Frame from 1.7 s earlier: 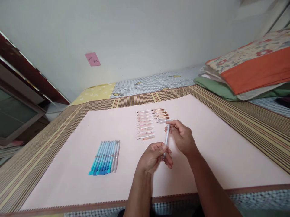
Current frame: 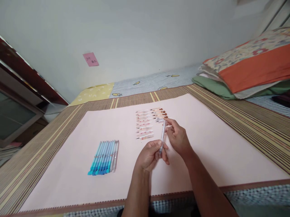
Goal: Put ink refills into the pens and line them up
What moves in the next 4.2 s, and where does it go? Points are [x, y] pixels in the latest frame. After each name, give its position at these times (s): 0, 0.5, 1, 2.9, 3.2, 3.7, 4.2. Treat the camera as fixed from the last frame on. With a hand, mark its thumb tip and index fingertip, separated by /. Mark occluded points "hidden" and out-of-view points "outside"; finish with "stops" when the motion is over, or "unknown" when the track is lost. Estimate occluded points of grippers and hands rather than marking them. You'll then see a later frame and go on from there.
translucent grey pen: [162, 139] [161, 137] [159, 135] hidden [118, 157] stops
left hand: [162, 140]/[167, 148] [162, 139]/[166, 147] [158, 138]/[166, 144] [191, 158]/[192, 153] [189, 156]/[191, 153] [188, 155]/[191, 152] [188, 154]/[191, 152]
right hand: [168, 129]/[163, 120] [166, 129]/[162, 120] [160, 128]/[157, 131] unknown

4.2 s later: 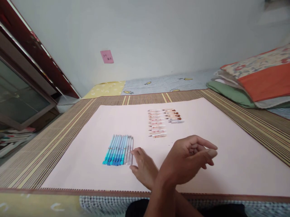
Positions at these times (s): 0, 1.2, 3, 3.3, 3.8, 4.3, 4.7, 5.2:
grey pen rear barrel: [181, 121] [181, 121] [181, 121] [181, 121] [181, 124] [180, 127] [180, 130] [178, 135]
left hand: [218, 151]/[220, 151] [220, 152]/[221, 151] [171, 130]/[175, 133] [138, 127]/[138, 128] [139, 127]/[139, 128] stops
right hand: [134, 166]/[129, 155] [137, 164]/[131, 159] [155, 157]/[153, 154] [182, 133]/[177, 132] [180, 123]/[175, 121] [181, 127]/[175, 124] [180, 130]/[175, 127] [181, 129]/[176, 128]

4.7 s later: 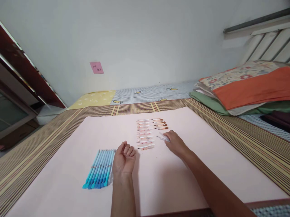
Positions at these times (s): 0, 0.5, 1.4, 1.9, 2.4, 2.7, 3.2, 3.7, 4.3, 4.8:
grey pen front barrel: [164, 139] [164, 137] [156, 161] [161, 157] [161, 153] [162, 150] [152, 146] [151, 147] [160, 149] [162, 152]
grey pen rear barrel: [168, 140] [166, 146] [162, 160] [172, 155] [176, 147] [177, 148] [170, 154] [182, 141] [191, 139] [190, 141]
white ink refill: [162, 137] [163, 136] [157, 159] [167, 155] [171, 153] [170, 152] [164, 153] [169, 144] [176, 143] [177, 146]
left hand: [126, 142]/[124, 144] [127, 142]/[125, 144] [138, 139]/[140, 142] [157, 161]/[159, 157] [157, 156]/[158, 153] [159, 149]/[158, 144] [149, 144]/[148, 142] [149, 144]/[149, 140] [158, 148]/[159, 147] [158, 151]/[161, 150]
right hand: [168, 140]/[163, 137] [168, 139]/[164, 138] [163, 160]/[156, 159] [170, 155]/[167, 155] [172, 147]/[169, 144] [170, 149]/[168, 146] [171, 155]/[169, 156] [175, 143]/[174, 142] [182, 137]/[178, 139] [181, 139]/[178, 142]

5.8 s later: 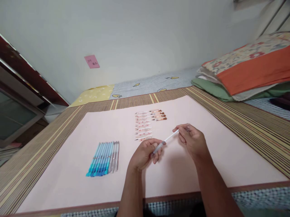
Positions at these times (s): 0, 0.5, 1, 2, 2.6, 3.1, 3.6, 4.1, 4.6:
grey pen rear barrel: [188, 128] [177, 133] [176, 133] [174, 141] [168, 140] [169, 131] [175, 126] [167, 132] [168, 133]
white ink refill: [170, 137] [163, 143] [164, 144] [160, 138] [154, 135] [156, 135] [165, 139] hidden hidden
left hand: [159, 143]/[165, 146] [161, 143]/[167, 145] [163, 144]/[168, 144] [161, 139]/[163, 145] [158, 136]/[159, 139] [157, 136]/[160, 140] [166, 143]/[168, 148] [167, 146]/[166, 144] [165, 146]/[165, 145]
right hand: [178, 126]/[177, 129] [168, 132]/[168, 137] [168, 131]/[166, 134] [171, 130]/[163, 131] [161, 140]/[163, 140] [165, 132]/[164, 131] [170, 128]/[170, 126] [163, 136]/[164, 135] [165, 137]/[164, 135]

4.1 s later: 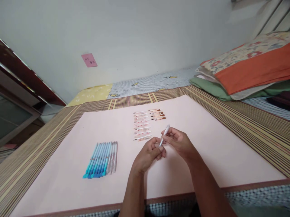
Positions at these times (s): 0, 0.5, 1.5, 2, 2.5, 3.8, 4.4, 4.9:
grey pen front barrel: [160, 146] [159, 152] [160, 145] [158, 142] [158, 142] [158, 141] [152, 136] [153, 136]
left hand: [166, 146]/[164, 144] [164, 146]/[164, 145] [163, 140]/[160, 144] [162, 140]/[161, 146] [161, 139]/[163, 142] [163, 141]/[161, 144] [156, 136]/[153, 135] [156, 135]/[153, 136]
right hand: [162, 136]/[163, 135] [164, 137]/[163, 135] [159, 136]/[165, 140] [156, 137]/[160, 140] [157, 137]/[156, 137] [164, 131]/[163, 134] [161, 130]/[161, 133] [161, 131]/[162, 136]

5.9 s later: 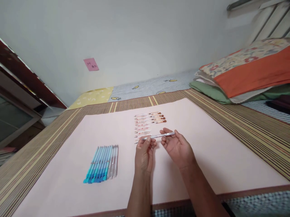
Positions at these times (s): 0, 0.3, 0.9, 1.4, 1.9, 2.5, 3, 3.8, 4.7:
grey pen front barrel: [150, 137] [150, 138] [153, 138] [153, 139] [156, 140] [162, 145] [164, 154] [166, 146] [164, 155]
left hand: [151, 137]/[149, 138] [152, 137]/[150, 138] [155, 138]/[153, 139] [155, 138]/[153, 140] [161, 140]/[156, 140] [165, 143]/[164, 149] [167, 145]/[170, 150] [170, 145]/[170, 150] [169, 146]/[170, 153]
right hand: [174, 129]/[165, 129] [175, 129]/[167, 130] [179, 128]/[168, 129] [181, 127]/[168, 128] [164, 134]/[163, 135] [164, 137]/[162, 137] [166, 133]/[164, 126] [173, 129]/[169, 131] [174, 134]/[169, 135]

